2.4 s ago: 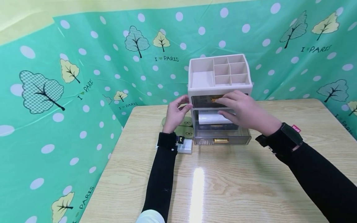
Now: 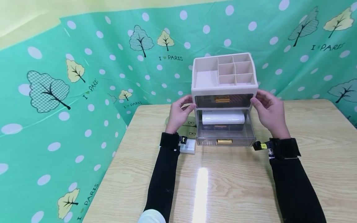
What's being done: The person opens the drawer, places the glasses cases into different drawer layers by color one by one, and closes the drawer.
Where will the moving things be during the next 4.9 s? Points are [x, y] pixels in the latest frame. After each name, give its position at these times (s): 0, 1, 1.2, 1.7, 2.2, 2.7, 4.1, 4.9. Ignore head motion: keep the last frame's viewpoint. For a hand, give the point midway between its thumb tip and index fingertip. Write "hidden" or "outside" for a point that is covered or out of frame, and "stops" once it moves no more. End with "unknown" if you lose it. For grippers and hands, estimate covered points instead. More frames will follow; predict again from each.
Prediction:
white rectangular glasses case: [183, 146] [183, 146] [183, 146] [180, 146] [179, 146] [180, 147] [174, 132] [192, 123]
left hand: [194, 101] [187, 137] [184, 143] [181, 147] [180, 149] [180, 149] [170, 133] [186, 123]

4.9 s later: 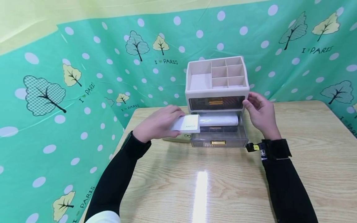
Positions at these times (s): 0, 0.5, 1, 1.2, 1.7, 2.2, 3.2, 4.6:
white rectangular glasses case: [181, 124] [197, 123] [209, 124] [213, 124] [220, 124] [219, 127] [218, 131] [215, 132]
left hand: [180, 125] [197, 124] [209, 125] [213, 124] [220, 125] [220, 127] [220, 133] [223, 134]

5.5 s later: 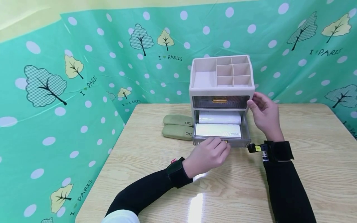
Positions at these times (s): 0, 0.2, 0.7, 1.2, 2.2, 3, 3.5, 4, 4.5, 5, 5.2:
white rectangular glasses case: [218, 130] [218, 130] [218, 130] [218, 128] [218, 121] [218, 116] [217, 114] hidden hidden hidden hidden
clear gray drawer with gold handle: [221, 139] [221, 139] [221, 139] [221, 138] [220, 130] [219, 125] [219, 121] [219, 118] stops
left hand: [226, 146] [223, 145] [223, 144] [222, 140] [221, 132] [221, 125] [222, 122] [221, 119] [220, 117] stops

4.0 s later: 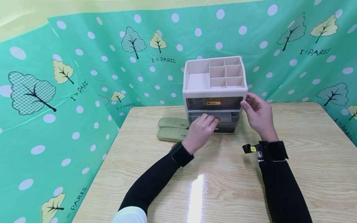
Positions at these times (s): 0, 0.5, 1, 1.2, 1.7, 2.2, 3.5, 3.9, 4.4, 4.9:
left hand: [215, 121] [214, 119] [215, 117] [215, 117] [214, 116] [217, 124] [213, 128] stops

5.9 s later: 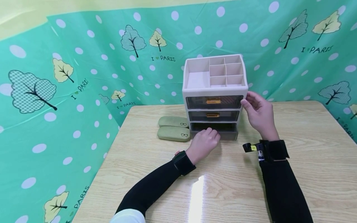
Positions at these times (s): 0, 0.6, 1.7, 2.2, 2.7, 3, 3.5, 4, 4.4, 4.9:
clear gray drawer with gold handle: [214, 133] [214, 136] [214, 141] stops
left hand: [214, 135] [214, 140] [215, 147] [215, 149] [216, 152] [215, 153] [216, 154] [212, 148] [198, 137] [183, 127]

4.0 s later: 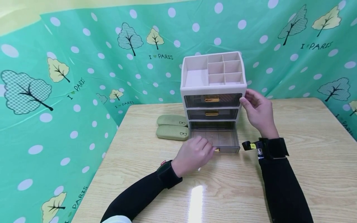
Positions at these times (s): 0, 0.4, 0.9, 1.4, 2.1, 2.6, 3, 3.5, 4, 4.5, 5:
olive green glasses case: [172, 133] [172, 133] [172, 133] [172, 133] [172, 133] [172, 134] [171, 137] [170, 136] [168, 131] [179, 130] [192, 127]
left hand: [210, 146] [197, 137] [181, 126] [178, 130] [176, 134] [175, 135] [172, 138] [170, 138] [167, 133] [177, 131] [191, 129]

